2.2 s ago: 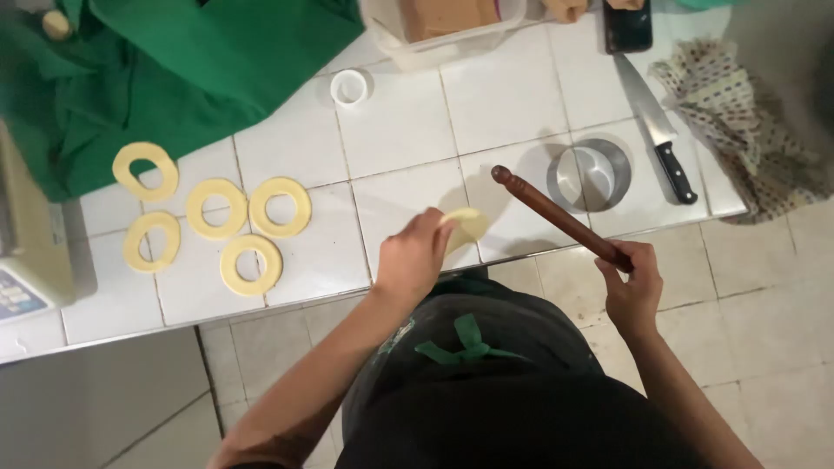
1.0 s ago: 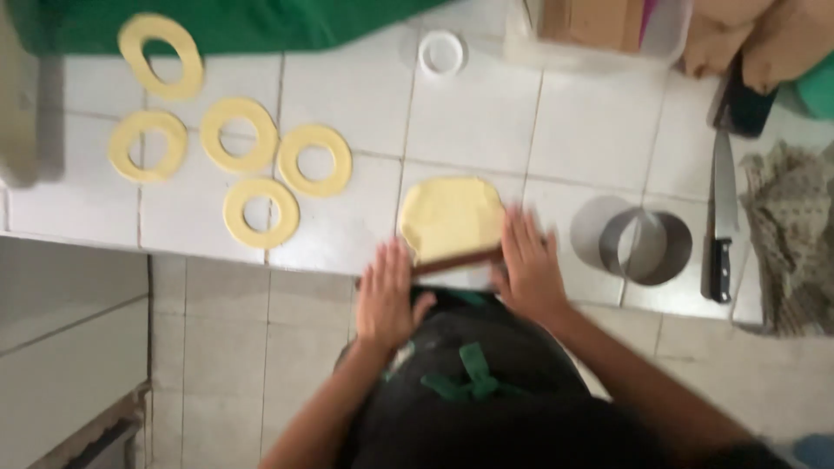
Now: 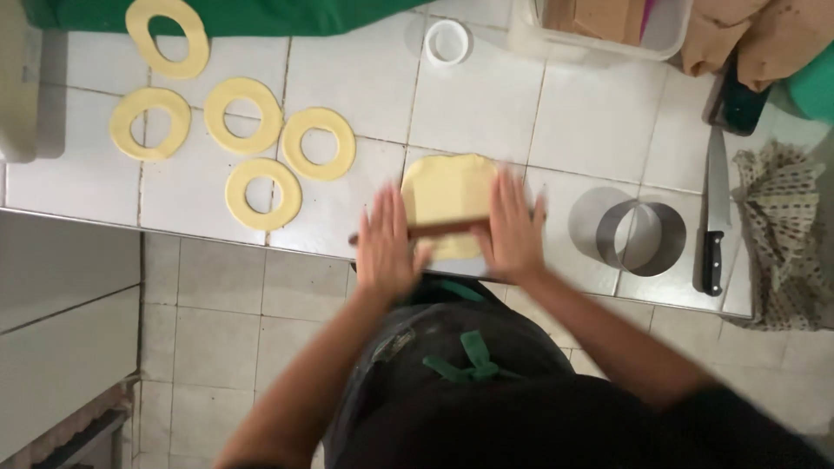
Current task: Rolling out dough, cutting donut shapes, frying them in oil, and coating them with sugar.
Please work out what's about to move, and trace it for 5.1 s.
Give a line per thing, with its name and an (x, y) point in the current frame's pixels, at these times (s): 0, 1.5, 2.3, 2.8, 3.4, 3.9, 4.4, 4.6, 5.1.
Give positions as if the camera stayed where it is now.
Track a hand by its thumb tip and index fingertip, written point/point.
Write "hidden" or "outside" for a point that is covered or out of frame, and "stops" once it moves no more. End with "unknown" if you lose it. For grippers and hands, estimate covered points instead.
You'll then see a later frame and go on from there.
yellow dough sheet: (448, 205) (448, 206) (457, 207) (454, 210) (468, 229) (459, 220) (478, 228) (468, 229) (462, 226)
wooden rolling pin: (446, 228) (445, 206) (451, 265) (576, 294) (618, 308) (614, 286) (617, 279) (572, 264) (450, 266)
left hand: (435, 242)/(395, 189) (436, 257)/(382, 183) (438, 231)/(413, 181) (454, 159)/(446, 150) (483, 193)/(465, 171) (485, 217)/(462, 213) (514, 262)/(519, 224) (462, 258)/(461, 208) (388, 272)/(385, 225)
right hand: (474, 230)/(499, 178) (477, 234)/(504, 174) (503, 280)/(507, 253) (601, 340)/(620, 334) (606, 356)/(624, 355) (614, 333)/(631, 329) (631, 323)/(647, 317) (607, 308)/(622, 298) (486, 294)/(495, 274)

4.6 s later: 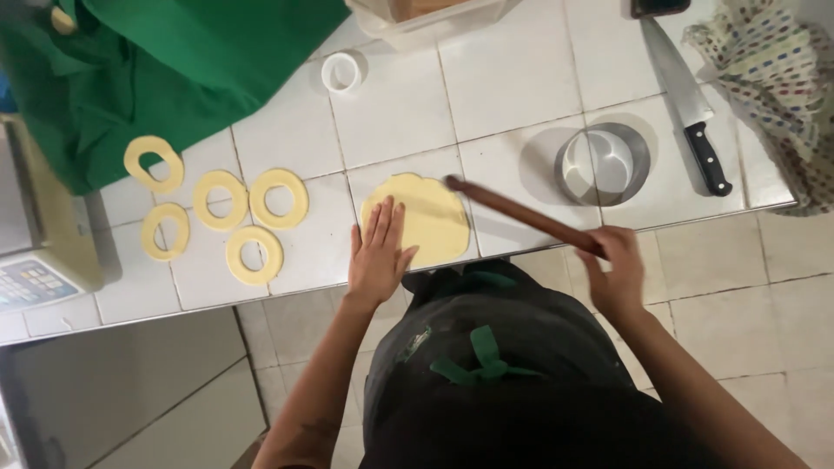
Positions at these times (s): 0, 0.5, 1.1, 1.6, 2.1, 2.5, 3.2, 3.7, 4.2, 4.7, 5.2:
yellow dough sheet: (417, 220) (411, 220) (400, 213) (413, 219) (411, 224) (409, 213) (406, 210) (397, 211) (397, 204) (395, 210) (413, 220)
wooden rolling pin: (528, 216) (414, 259) (397, 234) (402, 240) (406, 239) (412, 239) (401, 218) (399, 213) (395, 225) (394, 262) (480, 206)
left hand: (415, 248)/(397, 205) (370, 282)/(349, 243) (380, 266)/(340, 197) (415, 194)/(415, 154) (430, 191)/(425, 179) (386, 159)/(379, 142) (365, 199)/(348, 154) (364, 201)/(338, 158) (371, 243)/(337, 192) (370, 264)/(341, 217) (403, 170)/(401, 145)
right hand: (580, 248)/(590, 233) (455, 274)/(453, 253) (438, 240)/(464, 199) (420, 254)/(442, 210) (425, 256)/(446, 211) (436, 260)/(461, 215) (437, 213)/(460, 169) (415, 213)/(437, 172) (421, 240)/(443, 200) (432, 268)/(450, 226) (520, 253)/(532, 241)

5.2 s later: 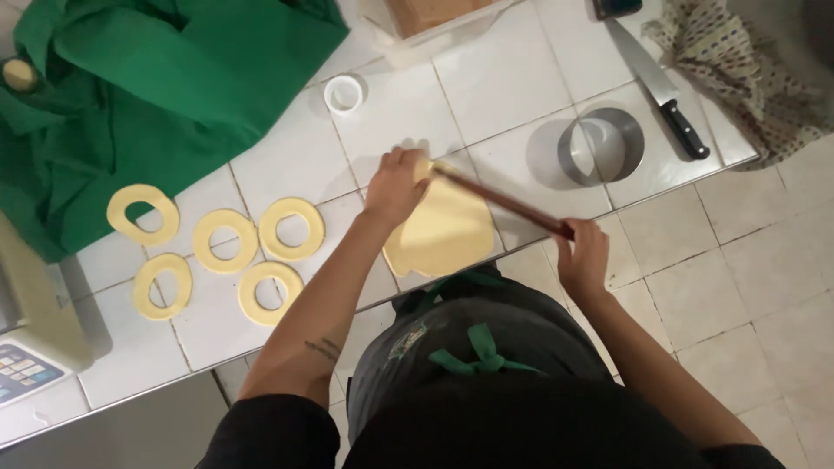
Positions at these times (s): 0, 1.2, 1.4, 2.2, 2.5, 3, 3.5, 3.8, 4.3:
yellow dough sheet: (442, 225) (463, 233) (433, 215) (420, 214) stops
wooden rolling pin: (503, 202) (519, 144) (519, 144) (519, 144) (518, 147) (523, 153) (517, 140) (420, 184) (400, 181)
left hand: (426, 178)/(420, 154) (418, 241)/(419, 239) (388, 243)/(399, 241) (392, 244)/(384, 248) (450, 229)/(412, 194) (448, 223)/(402, 185) (363, 258)/(351, 241) (346, 179)/(329, 141) (338, 136)/(319, 112)
right hand: (551, 239)/(560, 225) (497, 214)/(486, 205) (492, 204)/(459, 196) (472, 229)/(472, 198) (533, 204)/(539, 180) (569, 181)/(615, 120) (540, 185)/(553, 165) (457, 176)/(449, 165) (424, 125)/(425, 90)

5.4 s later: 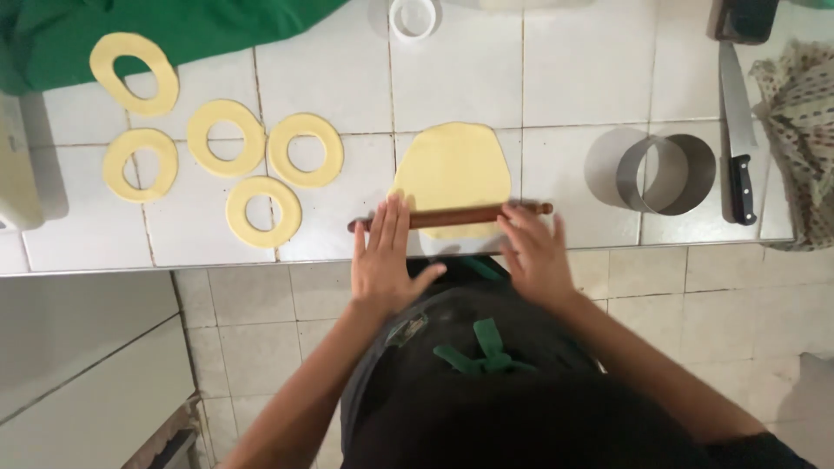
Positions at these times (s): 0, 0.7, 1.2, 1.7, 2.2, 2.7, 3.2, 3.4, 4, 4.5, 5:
wooden rolling pin: (451, 218) (579, 154) (577, 147) stops
metal ring cutter: (666, 175) (666, 175) (676, 169) (463, 183) (455, 181) (453, 181) (448, 189) stops
left hand: (446, 269)/(398, 201) (489, 206)/(463, 143) (467, 187)/(434, 128) (385, 207)/(376, 191) (402, 187)/(394, 165) (486, 165)/(427, 96) (357, 292)/(329, 238) (317, 302)/(298, 251) (316, 281)/(303, 248) (336, 281)/(318, 250) (333, 283)/(313, 254)
right hand: (500, 253)/(505, 212) (597, 223)/(607, 203) (637, 188)/(738, 141) (451, 224)/(476, 136) (443, 231)/(468, 130) (427, 223)/(434, 129) (454, 232)/(401, 188) (444, 227)/(403, 171) (442, 235)/(410, 153) (475, 231)/(413, 176) (465, 230)/(426, 160)

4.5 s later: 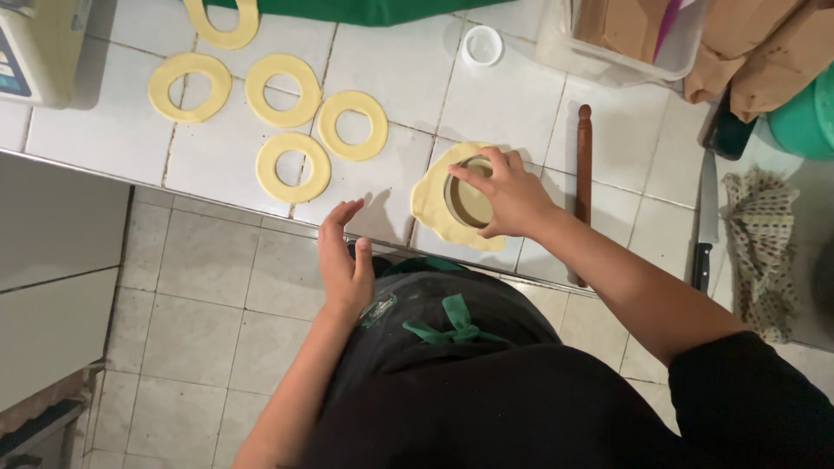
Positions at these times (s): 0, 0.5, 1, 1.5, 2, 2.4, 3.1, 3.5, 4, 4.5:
metal ring cutter: (478, 191) (479, 190) (478, 191) (644, 196) stops
small white plastic cap: (482, 47) (482, 47) (482, 47) (482, 47) (480, 47) (475, 154) (480, 193) (483, 191) (483, 191) (475, 189)
left hand: (367, 235)/(354, 204) (361, 237)/(346, 208) (365, 243)/(349, 214) (365, 239)/(352, 214) (371, 248)/(357, 220) (343, 257)/(331, 234) (366, 248)/(354, 226) (368, 245)/(356, 223) (448, 218)/(444, 191) (468, 198)/(466, 189)
right hand: (487, 237)/(450, 171) (477, 234)/(462, 162) (509, 229)/(453, 177) (627, 232)/(655, 161) (472, 67)/(493, 11) (473, 174)/(457, 140) (482, 217)/(462, 181) (509, 213)/(508, 158) (502, 216)/(501, 167) (489, 177)/(491, 177)

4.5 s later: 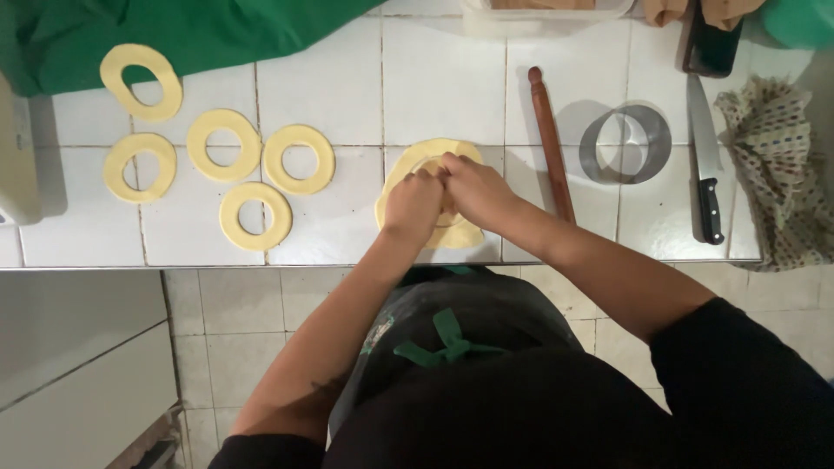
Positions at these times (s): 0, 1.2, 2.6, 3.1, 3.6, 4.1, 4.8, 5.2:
yellow dough sheet: (430, 194) (430, 194) (430, 194) (441, 192) (447, 208) (450, 131) (325, 191) (374, 217)
small white plastic cap: (437, 190) (441, 191) (495, 139) (521, 119) stops
left hand: (436, 198)/(432, 189) (380, 278)/(372, 261) (387, 271)/(380, 253) (396, 183)/(380, 171) (394, 214)/(382, 213) (439, 125)/(440, 87) (283, 188)/(321, 162) (342, 216)/(372, 194)
right hand: (443, 178)/(447, 176) (437, 221)/(452, 179) (491, 159)/(494, 116) (468, 153)/(472, 143) (504, 176)/(512, 167) (511, 202)/(511, 166) (442, 194)/(447, 191) (388, 247)/(388, 235)

